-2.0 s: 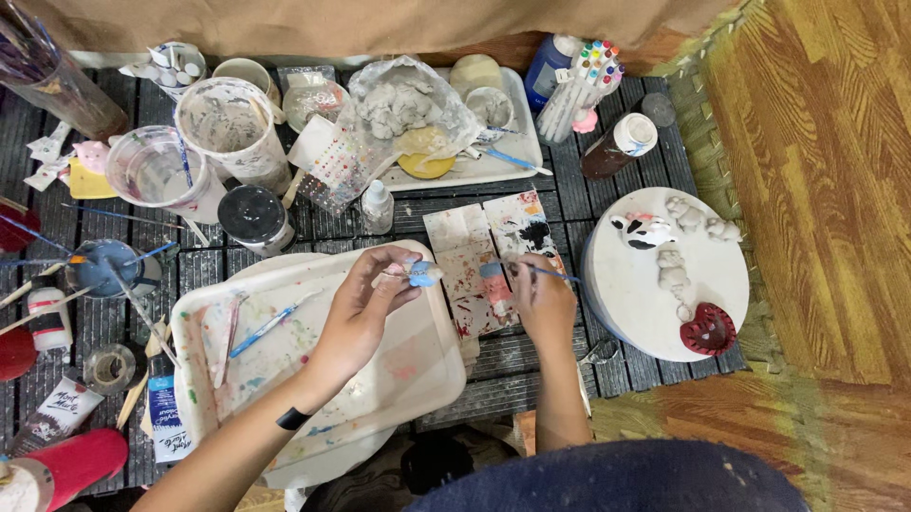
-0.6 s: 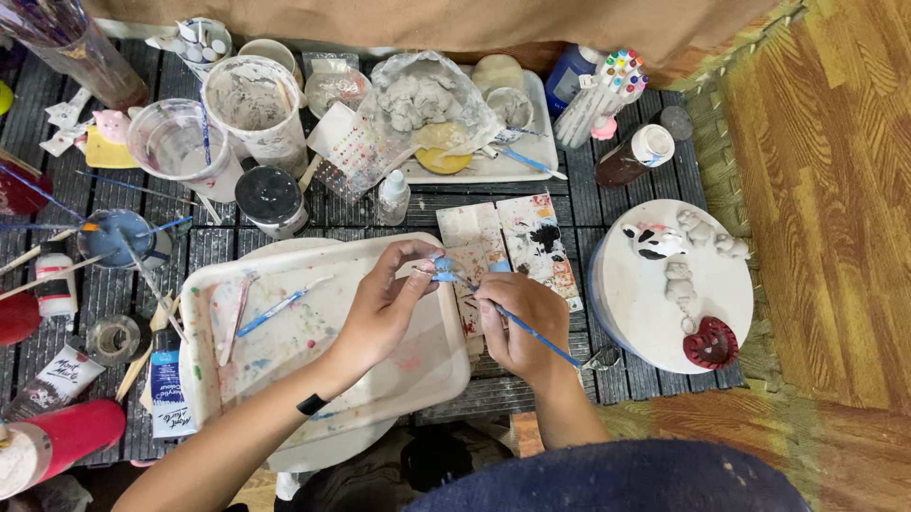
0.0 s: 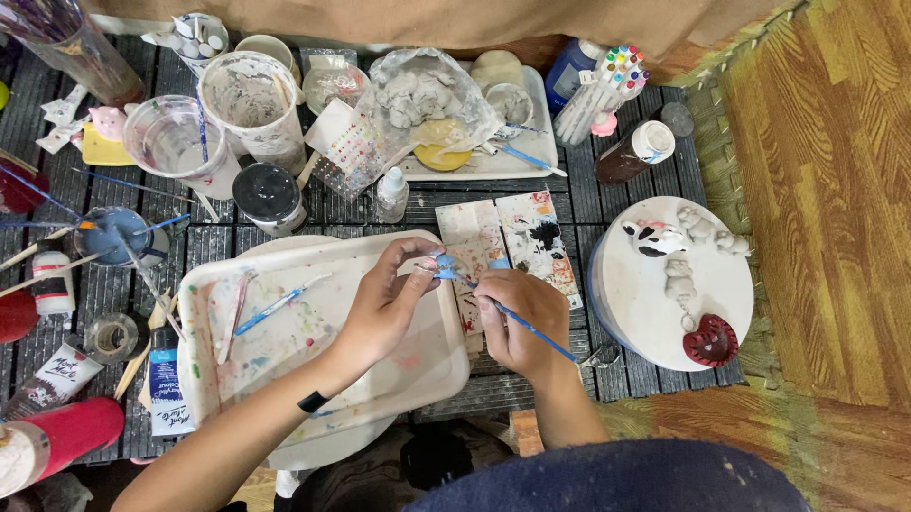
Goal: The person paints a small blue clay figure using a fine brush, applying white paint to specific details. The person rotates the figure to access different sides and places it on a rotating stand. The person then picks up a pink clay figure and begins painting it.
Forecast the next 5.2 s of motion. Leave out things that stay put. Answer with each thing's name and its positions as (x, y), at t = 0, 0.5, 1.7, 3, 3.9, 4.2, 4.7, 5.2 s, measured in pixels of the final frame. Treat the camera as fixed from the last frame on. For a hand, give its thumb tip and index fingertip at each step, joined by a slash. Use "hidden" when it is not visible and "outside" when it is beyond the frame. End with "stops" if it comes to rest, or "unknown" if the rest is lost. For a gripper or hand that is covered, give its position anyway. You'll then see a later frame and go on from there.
small blue clay figure: (444, 266) (443, 265) (440, 269) (516, 211) (632, 102) (618, 101) (612, 91) (606, 94)
fine blue paintbrush: (521, 321) (556, 317) (512, 267) (615, 218) (705, 75) (698, 68) (760, 62) (768, 66)
left hand: (427, 269)/(436, 250) (429, 271)/(432, 250) (422, 268)/(431, 251) (450, 211)/(449, 190) (634, 88)/(636, 78) (628, 78)/(627, 73) (628, 65)/(625, 64) (635, 58)/(621, 71)
right hand: (484, 293)/(487, 291) (510, 292)/(508, 288) (491, 260)/(486, 256) (554, 183)/(593, 186) (677, 67)/(700, 76) (672, 62)/(699, 65) (738, 44)/(758, 51) (745, 48)/(769, 56)

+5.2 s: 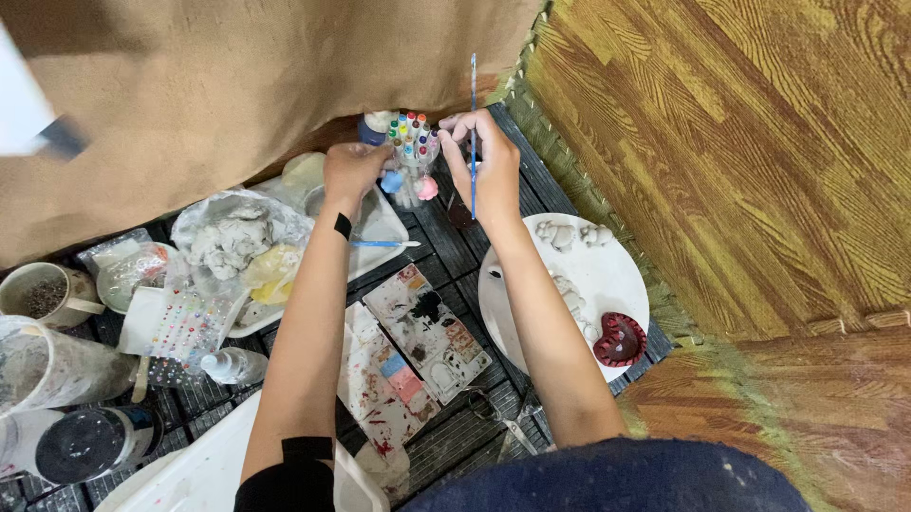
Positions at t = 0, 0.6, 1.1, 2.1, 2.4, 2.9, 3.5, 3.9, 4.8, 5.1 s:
fine blue paintbrush: (473, 138) (487, 176) (486, 381) outside outside outside outside stops
paint-stained white tray: (235, 486) (235, 486) (235, 486) (253, 510) (256, 507) outside outside stops
left hand: (391, 148)/(388, 161) (364, 167)/(358, 168) outside outside outside outside outside outside (518, 457)/(519, 430) (497, 442)/(492, 412)
right hand: (442, 134)/(462, 136) (458, 169)/(473, 169) (462, 369)/(441, 361) outside outside outside outside outside (613, 442)/(595, 431) (497, 331)/(543, 291)

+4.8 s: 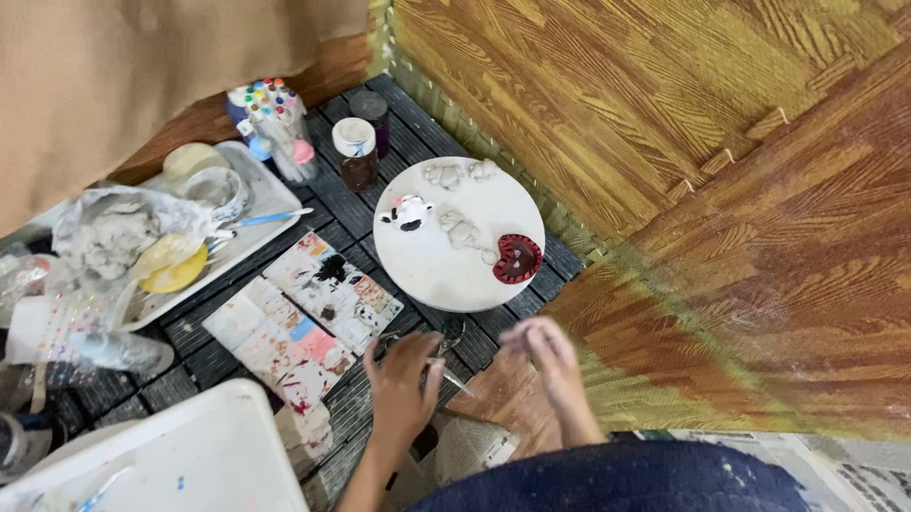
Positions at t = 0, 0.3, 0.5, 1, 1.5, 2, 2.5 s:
white, black and pink clay cow figure: (407, 213) (407, 213) (396, 208) (408, 338) (262, 469) (242, 489) (243, 492)
left hand: (439, 362)/(436, 339) (420, 356)/(409, 330) (425, 364)/(409, 335) (380, 398)/(378, 358) (241, 508)/(231, 459) outside/(200, 502) outside
right hand: (528, 331)/(514, 327) (397, 255)/(427, 205) (381, 223)/(409, 185) (401, 369)/(417, 309) (287, 499)/(272, 420) outside/(240, 445) (259, 503)/(237, 447)

